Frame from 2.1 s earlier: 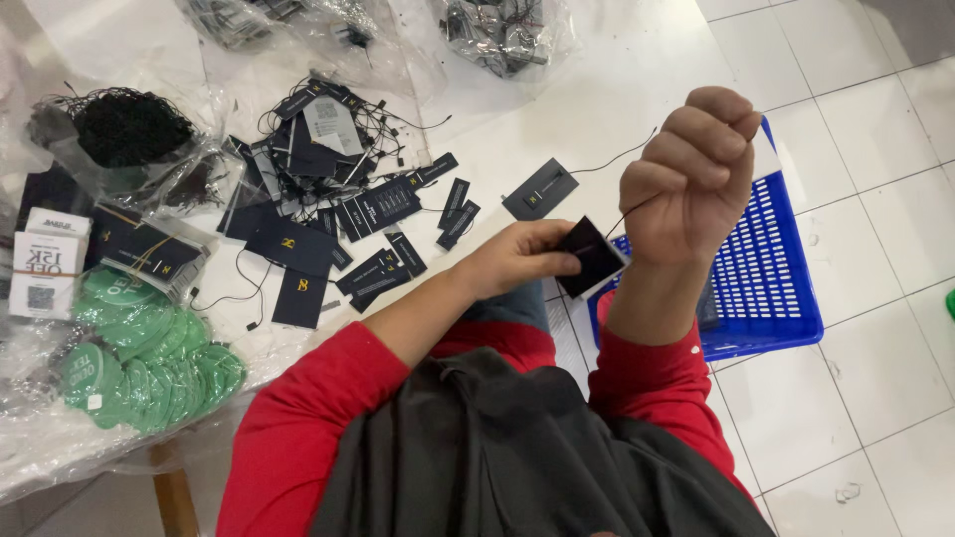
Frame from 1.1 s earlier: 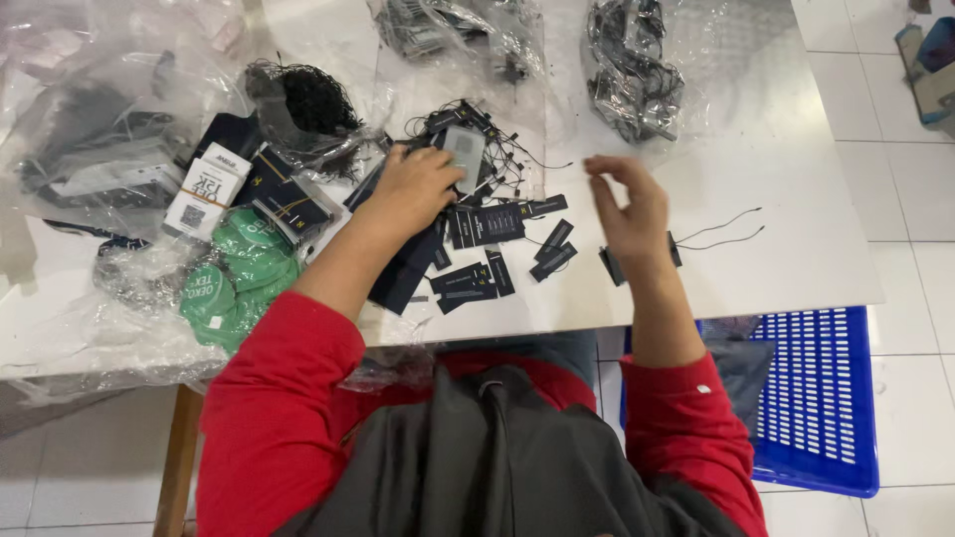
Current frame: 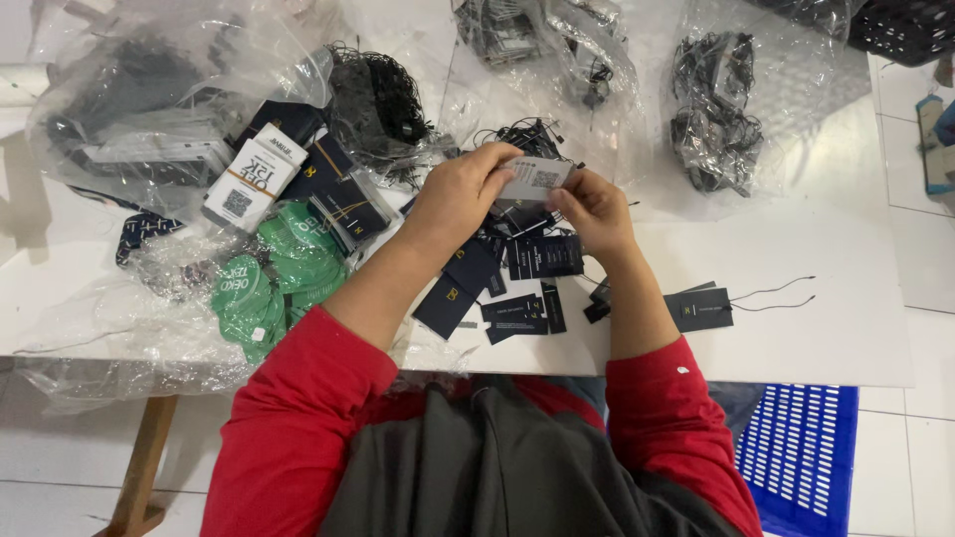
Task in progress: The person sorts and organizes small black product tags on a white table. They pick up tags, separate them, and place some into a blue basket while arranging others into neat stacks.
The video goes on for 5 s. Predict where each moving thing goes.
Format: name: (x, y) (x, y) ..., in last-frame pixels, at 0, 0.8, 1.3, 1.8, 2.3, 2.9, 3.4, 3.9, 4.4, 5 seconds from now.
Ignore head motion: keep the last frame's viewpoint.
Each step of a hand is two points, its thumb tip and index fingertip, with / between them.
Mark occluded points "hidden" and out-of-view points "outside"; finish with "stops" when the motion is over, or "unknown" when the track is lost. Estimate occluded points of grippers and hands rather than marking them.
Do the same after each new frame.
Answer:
white QR code tag: (534, 179) (599, 175) stops
black hang tag set with string: hidden (509, 177) (503, 178) (518, 193) (524, 197) (540, 182) (515, 158) (497, 148) (539, 213) (534, 186)
left hand: (513, 173)/(516, 154) (486, 229)/(503, 183) (493, 211)/(498, 162) (493, 199)/(515, 164) (492, 197)/(516, 164) (512, 195)/(529, 166) (506, 173)/(523, 142) (493, 153)/(498, 134) (543, 215)/(564, 202) (525, 204)/(562, 189)
right hand: (556, 194)/(554, 192) (636, 165)/(634, 147) (521, 213)/(518, 192) (524, 216)/(532, 163) (550, 198)/(554, 159) (573, 172)/(564, 154) (556, 185)/(560, 155) (527, 206)/(534, 169) (538, 215)/(529, 204) (594, 193)/(558, 199)

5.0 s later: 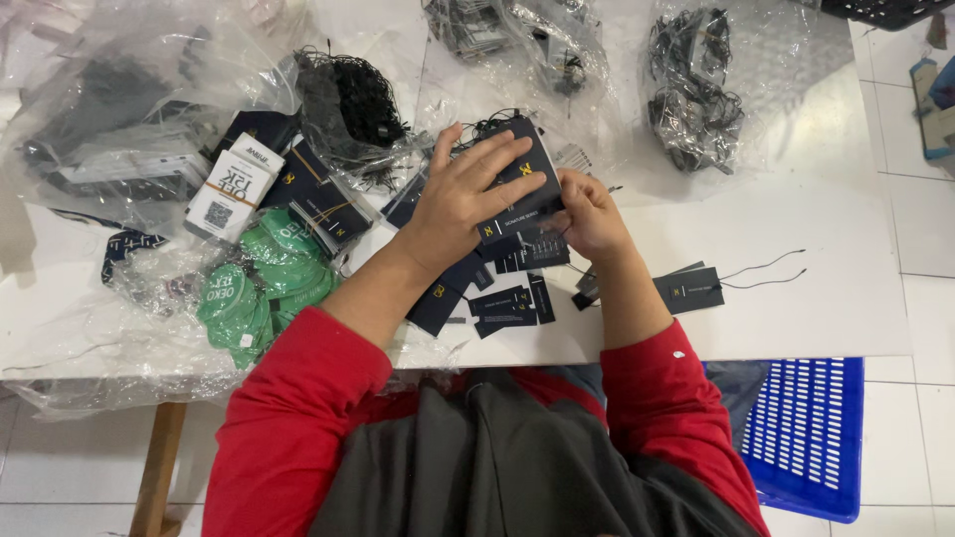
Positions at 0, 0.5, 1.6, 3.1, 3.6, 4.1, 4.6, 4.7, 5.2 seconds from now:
black hang tag set with string: (515, 179) (526, 204) (531, 202) (646, 200) (678, 222) (686, 269) (708, 290) stops
black hang tag set with string: hidden hidden hidden hidden hidden (530, 232) (530, 232) (520, 220) (480, 200)
left hand: (506, 197)/(540, 179) (531, 262)/(552, 168) (531, 229)/(547, 179) (606, 265)/(634, 197) (638, 232)/(646, 210) (684, 266)/(693, 245) (538, 191)/(539, 152) (505, 208)/(513, 156) (463, 187)/(486, 157)
right hand: (576, 182)/(541, 190) (560, 192)/(556, 200) (643, 150)/(615, 173) (741, 149)/(704, 152) (858, 213)/(824, 198) (829, 258)/(831, 273) (764, 248)/(769, 239) (684, 230)/(685, 218) (480, 217)/(498, 173)

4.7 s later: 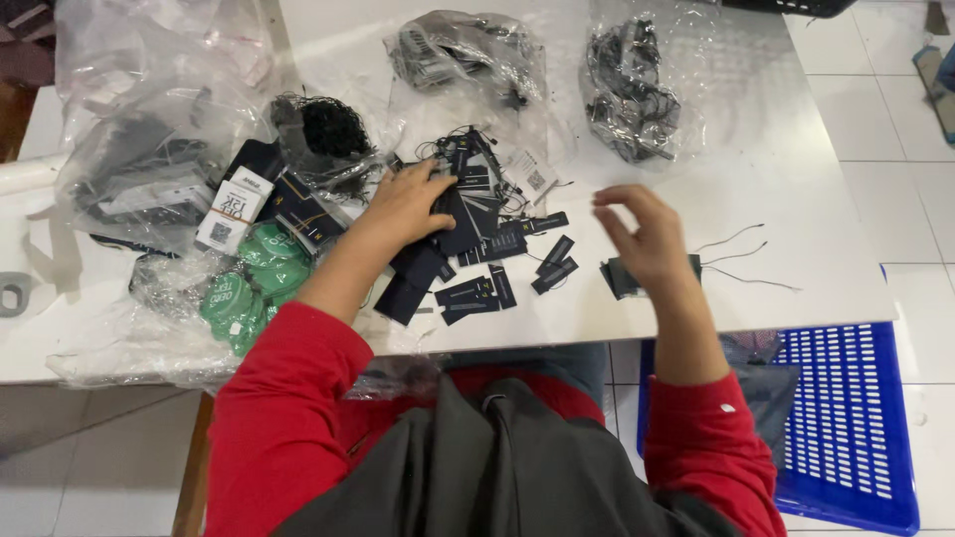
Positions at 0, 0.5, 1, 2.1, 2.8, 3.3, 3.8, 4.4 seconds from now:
black hang tag set with string: (454, 219) (424, 208) (429, 200) (426, 178) (422, 180) (571, 212) (687, 267) (649, 276)
left hand: (453, 217)/(454, 171) (419, 205)/(433, 176) (415, 186)/(414, 154) (417, 204)/(433, 161) (422, 214)/(425, 154) (561, 245)/(575, 189) (658, 278)/(690, 225) (428, 197)/(424, 177)
right hand: (601, 212)/(602, 201) (434, 228)/(445, 189) (461, 184)/(471, 179) (459, 208)/(461, 167) (477, 192)/(466, 197) (771, 168)/(750, 175) (842, 223)/(860, 210) (467, 216)/(470, 186)

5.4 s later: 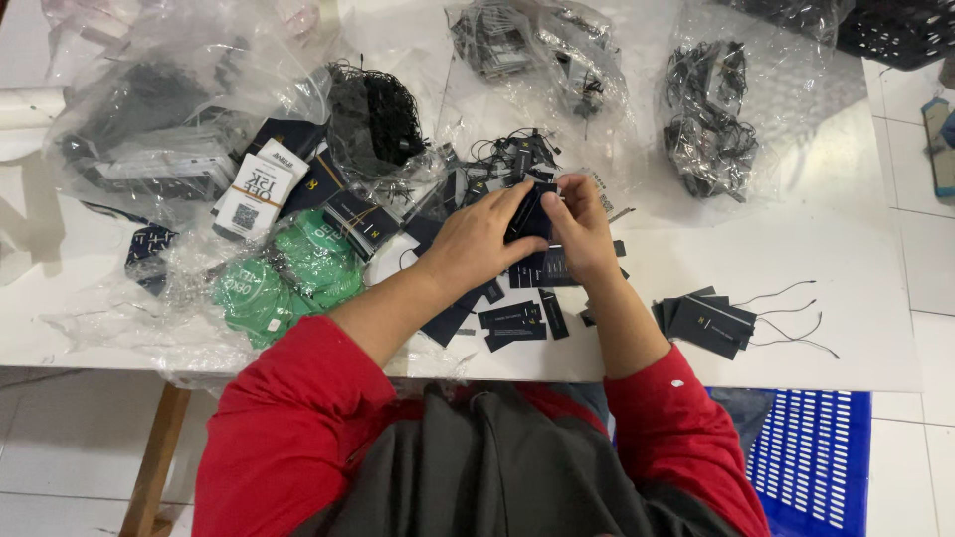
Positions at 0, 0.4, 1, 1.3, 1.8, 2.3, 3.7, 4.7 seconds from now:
black hang tag set with string: (528, 212) (520, 203) (519, 202) (514, 205) (517, 177) (486, 159) (529, 194) (718, 315)
left hand: (543, 247)/(525, 180) (515, 236)/(519, 182) (494, 219)/(523, 177) (492, 232)/(522, 181) (482, 223)/(512, 168) (459, 186)/(491, 122) (536, 229)/(557, 171) (585, 207)/(591, 182)
right hand: (549, 196)/(557, 185) (557, 192)/(564, 170) (537, 216)/(537, 203) (528, 243)/(550, 198) (610, 189)/(600, 204) (586, 197)/(585, 192) (696, 192)/(683, 193) (811, 278)/(817, 262)

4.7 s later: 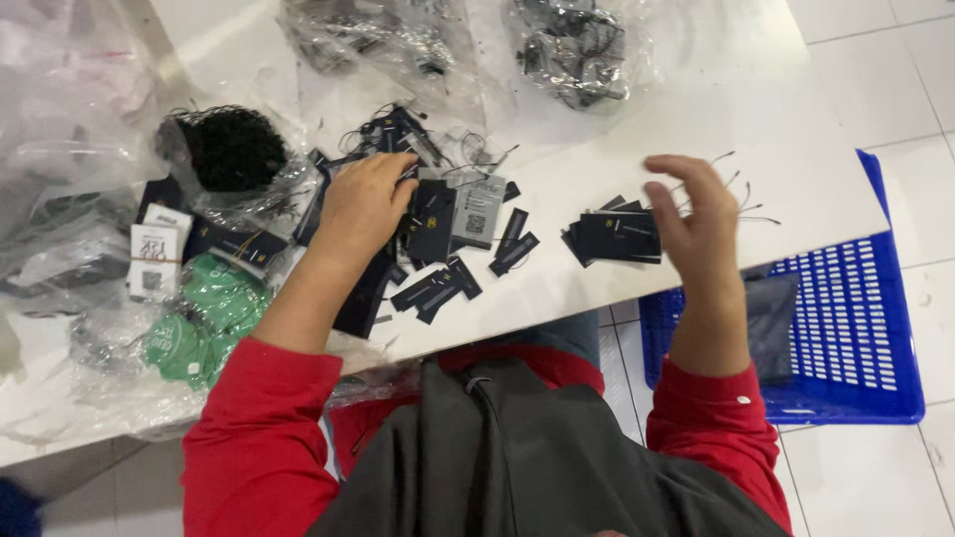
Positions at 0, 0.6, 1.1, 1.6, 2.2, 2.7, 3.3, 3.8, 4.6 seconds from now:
black hang tag set with string: (430, 221) (430, 229) (426, 228) (430, 194) (424, 173) (417, 185) (428, 170) (382, 169) (408, 180)
left hand: (419, 186)/(416, 159) (416, 240)/(402, 201) (414, 229)/(401, 196) (390, 213)/(385, 193) (394, 221)/(364, 163) (377, 205)/(366, 175) (398, 227)/(376, 175) (361, 207)/(356, 169) (369, 221)/(362, 163)
right hand: (652, 185)/(655, 166) (440, 219)/(431, 195) (431, 222)/(428, 193) (444, 183)/(445, 168) (446, 167)/(448, 152) (436, 181)/(430, 162) (441, 172)/(434, 155) (440, 173)/(435, 159) (428, 188)/(422, 177)

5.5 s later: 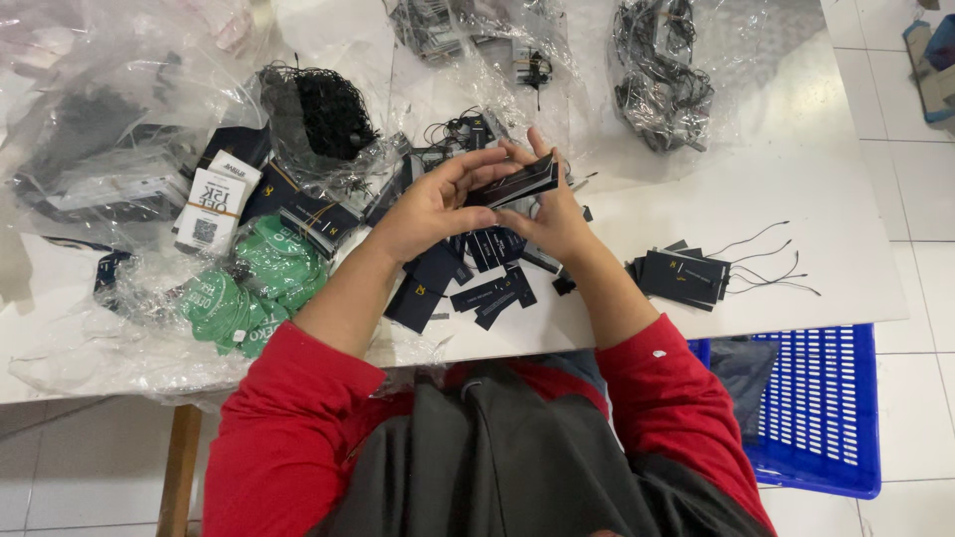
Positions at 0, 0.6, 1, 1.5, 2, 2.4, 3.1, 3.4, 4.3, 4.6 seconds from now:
black hang tag set with string: (515, 183) (483, 158) (494, 156) (701, 242) (682, 258) stops
grey-white printed tag: hidden hidden hidden hidden (465, 175) (465, 175) (470, 188) (481, 187) (492, 190) (498, 186)
left hand: (490, 219)/(501, 152) (472, 199)/(469, 129) (480, 201)/(484, 139) (680, 272)/(712, 234) (654, 269)/(681, 223) (458, 196)/(451, 155) (439, 198)/(445, 157) (440, 182)/(449, 148) (422, 174)/(423, 162) (448, 197)/(446, 164)
right hand: (497, 219)/(503, 160) (625, 136)/(609, 144) (660, 126)/(640, 142) (894, 213)/(873, 233) (838, 276)/(887, 236) (669, 200)/(676, 167) (512, 173)/(509, 147) (525, 152)/(525, 126) (490, 189)/(500, 169) (497, 176)/(511, 166)

